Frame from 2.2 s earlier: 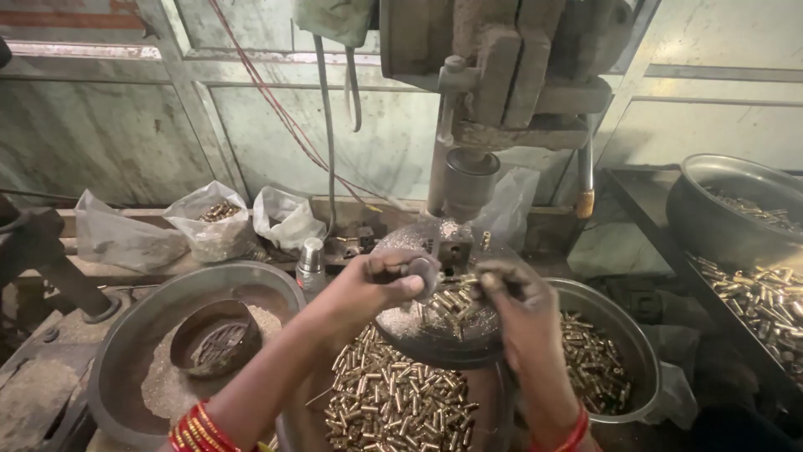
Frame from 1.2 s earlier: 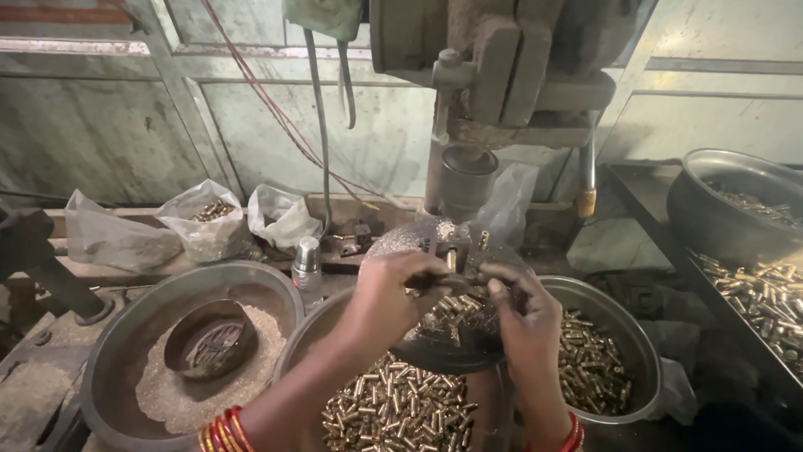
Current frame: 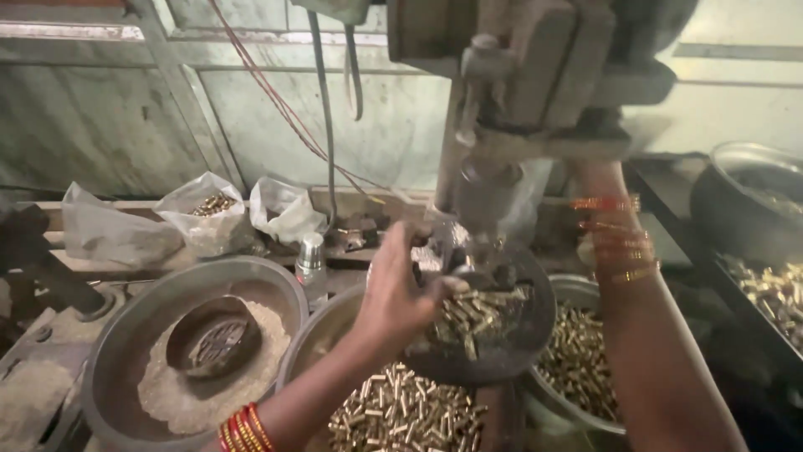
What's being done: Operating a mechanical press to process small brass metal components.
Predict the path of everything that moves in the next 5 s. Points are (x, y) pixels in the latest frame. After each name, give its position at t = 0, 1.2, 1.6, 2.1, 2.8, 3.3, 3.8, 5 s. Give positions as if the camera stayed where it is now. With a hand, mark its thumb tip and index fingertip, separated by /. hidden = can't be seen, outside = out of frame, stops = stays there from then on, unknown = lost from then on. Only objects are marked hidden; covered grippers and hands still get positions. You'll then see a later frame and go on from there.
round metal holder with knob: (467, 281) (424, 292) (436, 302) (445, 283) (456, 280) (461, 288) (460, 283) (429, 293)
press lever with orange tip: (602, 157) (598, 171) (598, 171) (598, 171) (596, 159) (593, 165) (592, 187) (592, 187)
small brass pin: hidden (515, 282) (465, 298) (453, 263) (456, 262) (464, 270) hidden hidden
left hand: (437, 280)/(399, 220) (426, 304)/(435, 275) (434, 311)/(441, 294) (440, 291)/(444, 271) (447, 286)/(431, 215) (437, 287)/(423, 237) (462, 295)/(473, 269) (431, 303)/(447, 282)
right hand: (565, 137)/(576, 117) (532, 283)/(531, 270) (483, 289)/(477, 283) (506, 282)/(506, 259) (564, 147)/(576, 121) (558, 145)/(561, 128) (519, 330)/(513, 317) (474, 293)/(470, 281)

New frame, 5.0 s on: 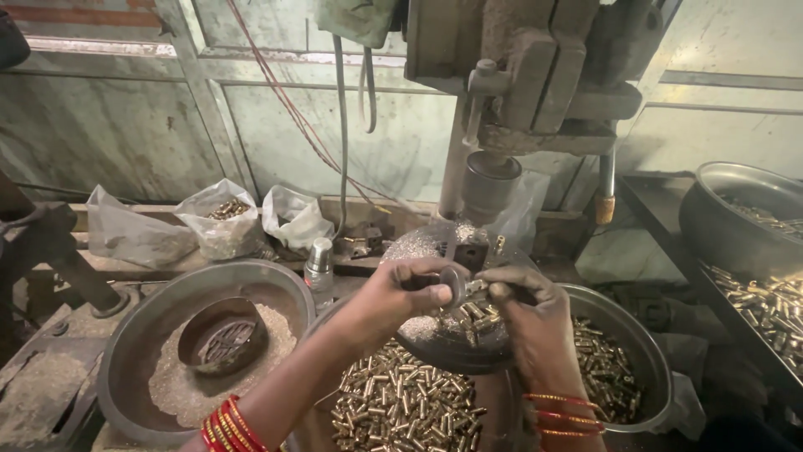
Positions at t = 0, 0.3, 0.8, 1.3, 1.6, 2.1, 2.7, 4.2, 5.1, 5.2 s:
round metal holder with knob: (448, 286) (455, 293) (458, 289) (469, 282) (465, 278) (473, 298) (466, 275) (441, 280) (459, 273) (459, 272)
small brass pin: (474, 286) (480, 292) (479, 286) (469, 266) (464, 264) (473, 283) hidden hidden hidden hidden
small brass pin: hidden hidden hidden hidden hidden hidden hidden (467, 284) (459, 260) (458, 259)
left hand: (450, 294)/(464, 276) (456, 301)/(470, 282) (456, 294)/(467, 284) (465, 291)/(459, 272) (463, 286)/(440, 220) (460, 305)/(458, 238) (468, 284)/(477, 261) (436, 290)/(454, 278) (450, 278)/(419, 213) (456, 282)/(429, 212)
right hand: (488, 288)/(485, 278) (499, 294)/(495, 282) (496, 293)/(487, 279) (505, 295)/(498, 282) (568, 205)/(627, 161) (550, 144)/(554, 124) (526, 324)/(521, 311) (481, 292)/(479, 275) (514, 277)/(523, 261) (564, 226)/(603, 221)

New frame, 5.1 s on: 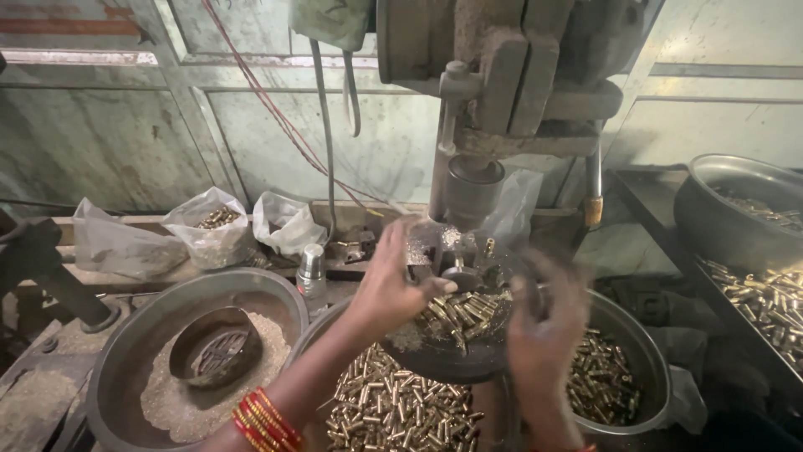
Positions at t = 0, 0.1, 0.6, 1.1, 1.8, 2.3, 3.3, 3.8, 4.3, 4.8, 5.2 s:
round metal holder with knob: (459, 277) (459, 276) (465, 290) (457, 276) (443, 290) (449, 291) (457, 287) (458, 282) (453, 280) (464, 300) (456, 291)
small brass pin: hidden hidden hidden hidden hidden (481, 289) (457, 271) (457, 267) (452, 266) (464, 286) hidden
left hand: (450, 283)/(416, 216) (456, 287)/(426, 214) (463, 297)/(448, 230) (445, 290)/(459, 257) (449, 309)/(451, 278) (448, 296)/(462, 279) (454, 299)/(458, 274) (455, 291)/(453, 270) (449, 287)/(423, 221) (452, 309)/(435, 249) (454, 297)/(467, 272)
right hand: (516, 280)/(525, 263) (567, 226)/(608, 219) (565, 137)/(571, 111) (544, 227)/(535, 212) (533, 326)/(535, 309) (493, 296)/(492, 281) (495, 305)/(490, 283) (498, 306)/(492, 290) (556, 242)/(610, 218) (552, 149)/(556, 123) (557, 196)/(543, 176)

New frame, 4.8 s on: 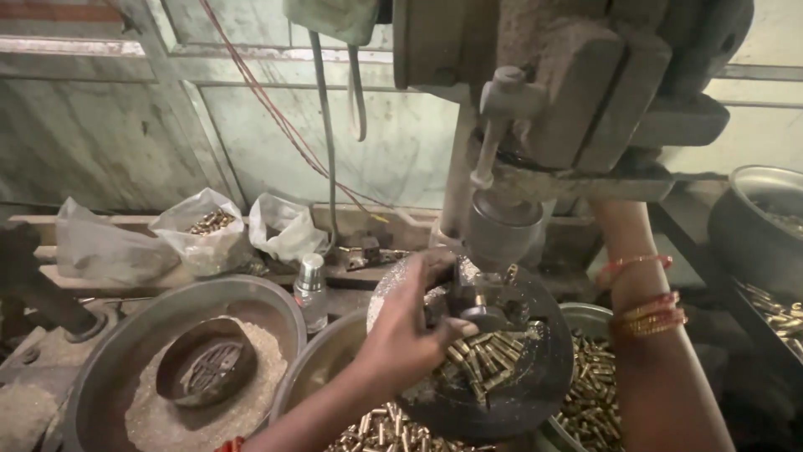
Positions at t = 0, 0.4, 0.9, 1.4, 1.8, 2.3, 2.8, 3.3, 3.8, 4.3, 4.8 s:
round metal holder with knob: (481, 315) (470, 303) (425, 304) (378, 253) (351, 328) (360, 316) (351, 318) (362, 339) (383, 382) (385, 396) (394, 397)
press lever with orange tip: (627, 196) (625, 194) (654, 229) stops
handful of brass pins: (486, 357) (486, 357) (486, 357) (486, 357) (449, 370) (395, 375) (362, 376) hidden hidden hidden hidden
left hand: (467, 324)/(449, 259) (469, 310)/(483, 284) (426, 312)/(434, 289) (380, 251)/(367, 244) (357, 328)/(354, 322) (355, 326)/(351, 315) (347, 334)/(365, 326) (370, 352)/(359, 324) (392, 386)/(383, 370) (389, 398)/(387, 381) (402, 403)/(395, 376)
right hand: (574, 151)/(579, 122) (580, 201)/(565, 179) (502, 299)/(503, 289) (461, 299)/(477, 315) (482, 330)/(474, 295) (425, 344)/(407, 307) (344, 365)/(344, 321) (370, 420)/(350, 393) (601, 393)/(599, 372) (552, 376)/(552, 342) (553, 371)/(550, 367)

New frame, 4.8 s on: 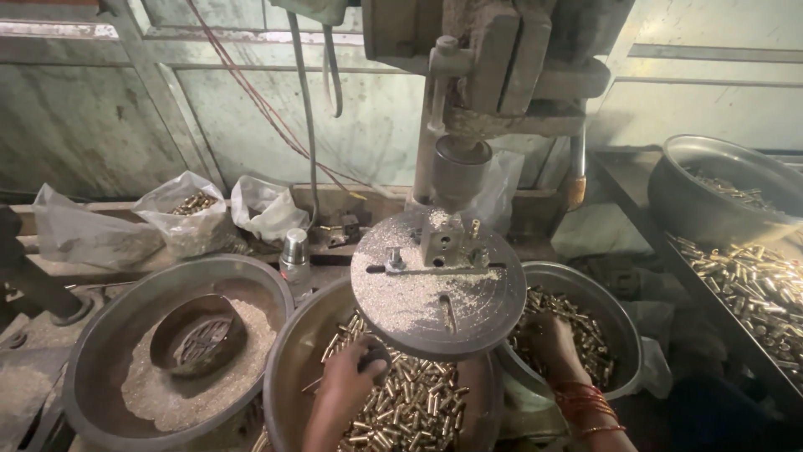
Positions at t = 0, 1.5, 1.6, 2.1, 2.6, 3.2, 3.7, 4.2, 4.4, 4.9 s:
round metal holder with knob: (374, 360) (414, 365) (416, 362) (424, 361) (438, 268) (445, 258) (451, 272) stops
small brass pin: hidden (472, 336) (454, 347) (447, 352) (447, 246) (444, 245) (453, 259) (452, 260) hidden hidden
left hand: (382, 364)/(375, 342) (418, 373)/(430, 356) (422, 367)/(431, 349) (430, 363)/(433, 333) (424, 279)/(438, 247) (439, 263)/(409, 195) (459, 279)/(435, 209) (434, 275)/(413, 226) (439, 279)/(455, 251) (457, 282)/(462, 263)
right hand: (522, 331)/(520, 328) (486, 339)/(476, 326) (475, 347)/(467, 332) (478, 359)/(453, 343) (485, 323)/(470, 305) (508, 296)/(520, 260) (532, 134)/(537, 108) (545, 169)/(539, 162) (523, 263)/(518, 258) (510, 319)/(505, 312)

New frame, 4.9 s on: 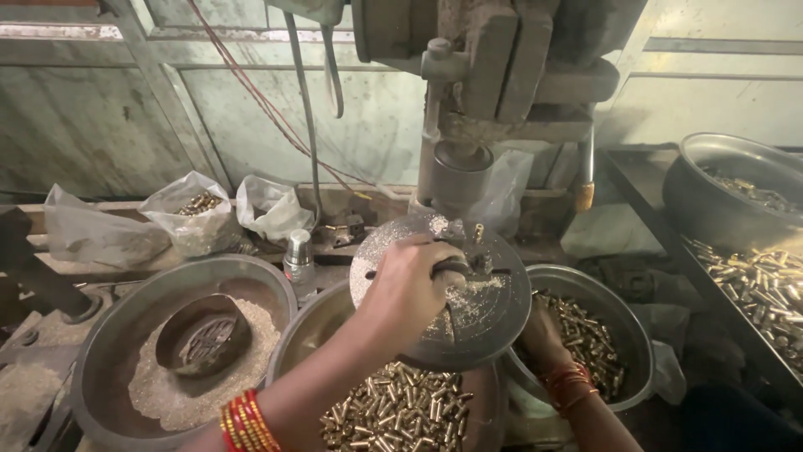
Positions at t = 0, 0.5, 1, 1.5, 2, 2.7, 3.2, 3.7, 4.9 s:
round metal holder with knob: (452, 266) (444, 275) (448, 290) (429, 281) (434, 272) (445, 262) (453, 272) (453, 262) (433, 288)
small brass pin: hidden hidden hidden (473, 276) (447, 253) (444, 247) (452, 257) hidden hidden
left hand: (456, 276)/(461, 257) (435, 278)/(459, 251) (439, 292)/(459, 273) (427, 290)/(435, 278) (433, 278)/(436, 268) (433, 267)/(418, 198) (438, 281)/(432, 215) (445, 273)/(457, 248) (431, 297)/(437, 280)
right hand: (514, 315)/(509, 308) (508, 318)/(507, 322) (526, 315)/(522, 310) (496, 279)/(497, 266) (475, 278)/(473, 258) (551, 172)/(586, 124) (534, 114)/(539, 97) (539, 303)/(535, 295) (482, 281)/(483, 269)

